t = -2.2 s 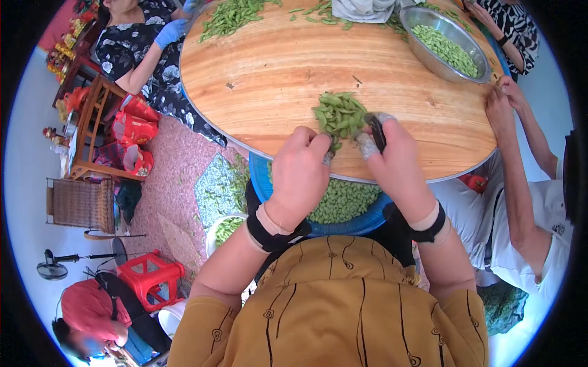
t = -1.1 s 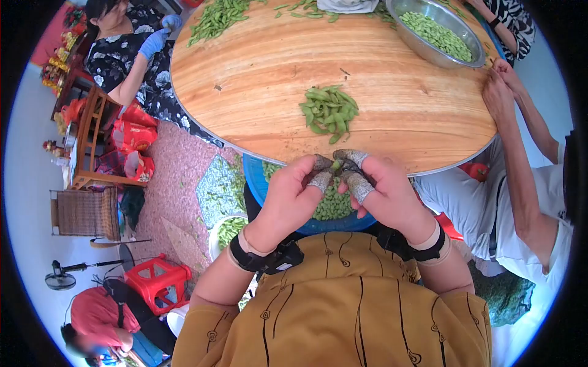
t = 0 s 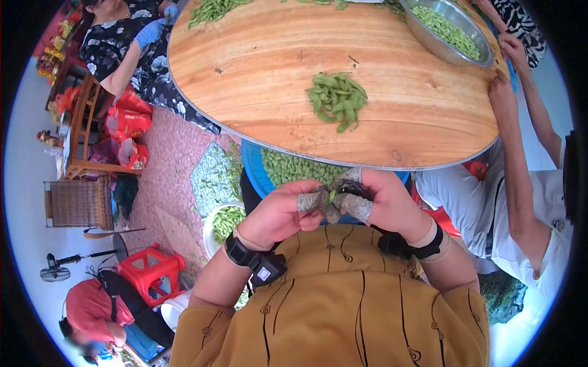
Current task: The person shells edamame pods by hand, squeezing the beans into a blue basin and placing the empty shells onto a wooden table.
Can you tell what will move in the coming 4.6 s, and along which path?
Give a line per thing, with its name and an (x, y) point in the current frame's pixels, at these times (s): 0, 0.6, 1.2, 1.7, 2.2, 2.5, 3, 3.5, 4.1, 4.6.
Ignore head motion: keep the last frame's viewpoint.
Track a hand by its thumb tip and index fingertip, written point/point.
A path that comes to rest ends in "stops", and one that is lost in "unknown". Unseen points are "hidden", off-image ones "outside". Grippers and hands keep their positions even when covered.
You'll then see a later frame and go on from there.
small black shelling tool: (355, 189) (364, 104) (363, 172) (361, 176) (352, 184) (349, 181) (360, 185) (351, 191) (350, 196) (371, 144)
green edamame pod: hidden (343, 107) (332, 164) (339, 175) (331, 186) (331, 183) (332, 188) (306, 188) hidden hidden
short green edamame pod: hidden (342, 129) (342, 129) (342, 129) (342, 129) (342, 129) (342, 129) (342, 129) (342, 129) (343, 150)
left hand: (316, 196)/(327, 195) (260, 223)/(255, 213) (321, 184)/(333, 174) (320, 187)/(329, 176) (324, 196)/(325, 184) (314, 192)/(318, 180) (319, 195)/(330, 198) (291, 205)/(303, 195) (259, 216)/(272, 205) (327, 175)/(332, 157)
right hand: (341, 203)/(334, 187) (355, 114)/(363, 101) (363, 185)/(350, 162) (358, 191)/(342, 174) (350, 197)/(336, 186) (348, 200)/(333, 186) (354, 202)/(347, 189) (350, 202)/(354, 191) (346, 200)/(350, 192) (351, 153)/(358, 137)

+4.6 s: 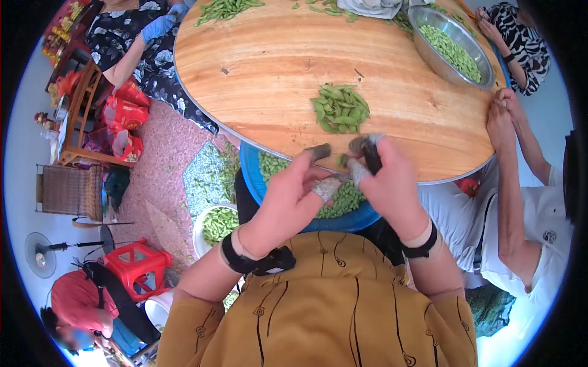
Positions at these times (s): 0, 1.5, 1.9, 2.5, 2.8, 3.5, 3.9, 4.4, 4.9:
small black shelling tool: (371, 157) (355, 186) (353, 183) (348, 189) (354, 193) (346, 205) (335, 194) (349, 136) (352, 173)
short green edamame pod: (344, 161) (333, 174) (334, 179) (328, 185) (328, 192) (324, 214) (252, 232) hidden hidden
green edamame pod: hidden hidden hidden hidden hidden hidden hidden (331, 132) (324, 158)
left hand: (327, 184)/(333, 167) (315, 192)/(331, 187) (316, 193)/(326, 184) (319, 197)/(316, 187) (316, 208)/(325, 207) (307, 226)/(310, 224) (246, 237)/(244, 230) (306, 163)/(316, 164) (312, 176)/(327, 168)
right hand: (352, 164)/(359, 149) (356, 207)/(340, 175) (354, 199)/(335, 181) (344, 200)/(331, 190) (347, 200)/(346, 183) (334, 222)/(336, 222) (330, 206)/(336, 195) (330, 144)/(346, 128) (349, 190)/(344, 168)

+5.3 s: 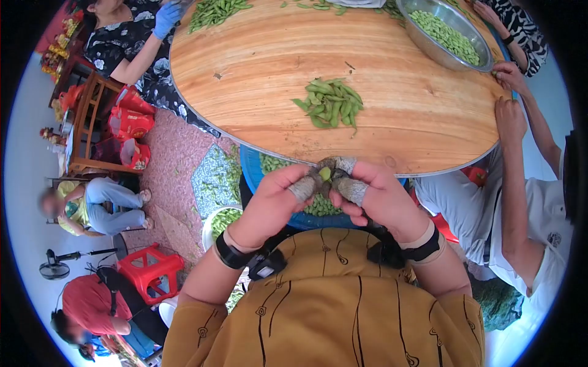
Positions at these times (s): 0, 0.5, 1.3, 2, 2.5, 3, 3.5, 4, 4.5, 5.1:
small black shelling tool: (341, 176) (345, 189) (353, 147) (368, 155) (357, 185) (357, 189) (356, 189) (324, 206) (370, 129) (346, 189)
green edamame pod: (324, 173) (318, 195) hidden hidden hidden hidden hidden hidden hidden hidden
green edamame pod: hidden hidden hidden (331, 163) (334, 174) (337, 185) (331, 197) hidden hidden hidden
green edamame pod: hidden hidden hidden hidden hidden hidden hidden hidden (361, 133) (309, 171)
left hand: (308, 182)/(318, 181) (304, 199)/(317, 197) (240, 227)/(235, 213) (324, 177)/(333, 183) (316, 192)/(332, 183) (320, 194)/(329, 185) (313, 195)/(326, 191) (309, 206)/(309, 216) (272, 212)/(271, 205) (310, 185)/(315, 170)
right hand: (338, 199)/(325, 181) (332, 206)/(329, 190) (341, 162)/(350, 151) (352, 167)/(345, 160) (357, 202)/(346, 178) (358, 206)/(340, 181) (340, 206)/(339, 190) (331, 213)/(333, 202) (370, 136)/(372, 126) (343, 204)/(344, 191)

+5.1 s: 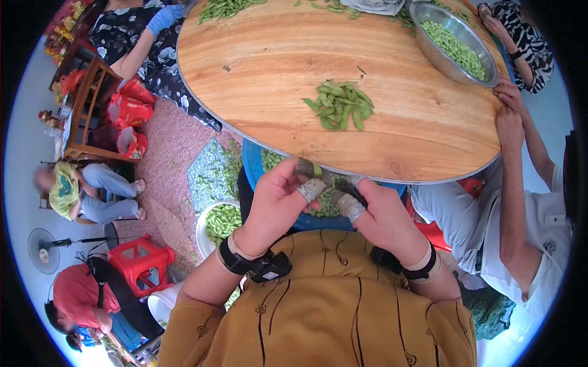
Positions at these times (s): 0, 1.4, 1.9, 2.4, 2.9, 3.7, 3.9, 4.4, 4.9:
small black shelling tool: (352, 191) (351, 195) (349, 196) (355, 205) (345, 205) (364, 125) (388, 138) (384, 165) (368, 183)
green edamame pod: (317, 171) (330, 187) (330, 199) (334, 217) hidden hidden hidden hidden hidden
green edamame pod: hidden hidden hidden hidden hidden hidden (364, 133) (352, 192) (343, 167)
left hand: (317, 185)/(323, 170) (319, 196)/(324, 191) (309, 214)/(325, 208) (321, 229)/(332, 195) (296, 231)/(324, 189) (245, 219)/(248, 204) (290, 201)/(299, 185) (341, 189)/(354, 194) (333, 186)/(343, 187)
right hand: (348, 206)/(349, 193) (349, 207)/(336, 200) (351, 213)/(355, 198) (344, 224)/(344, 223) (334, 224)/(335, 213) (365, 131)/(373, 126) (373, 150)/(375, 140) (365, 184)/(360, 175) (363, 197)/(352, 176)

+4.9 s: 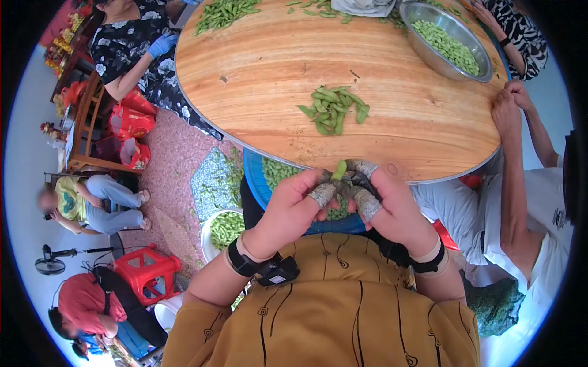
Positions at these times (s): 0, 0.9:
small black shelling tool: (364, 184) (349, 197)
green edamame pod: (339, 171) (334, 192)
left hand: (329, 189)/(340, 190) (322, 203)/(329, 205)
right hand: (359, 198)/(348, 179) (353, 203)/(336, 195)

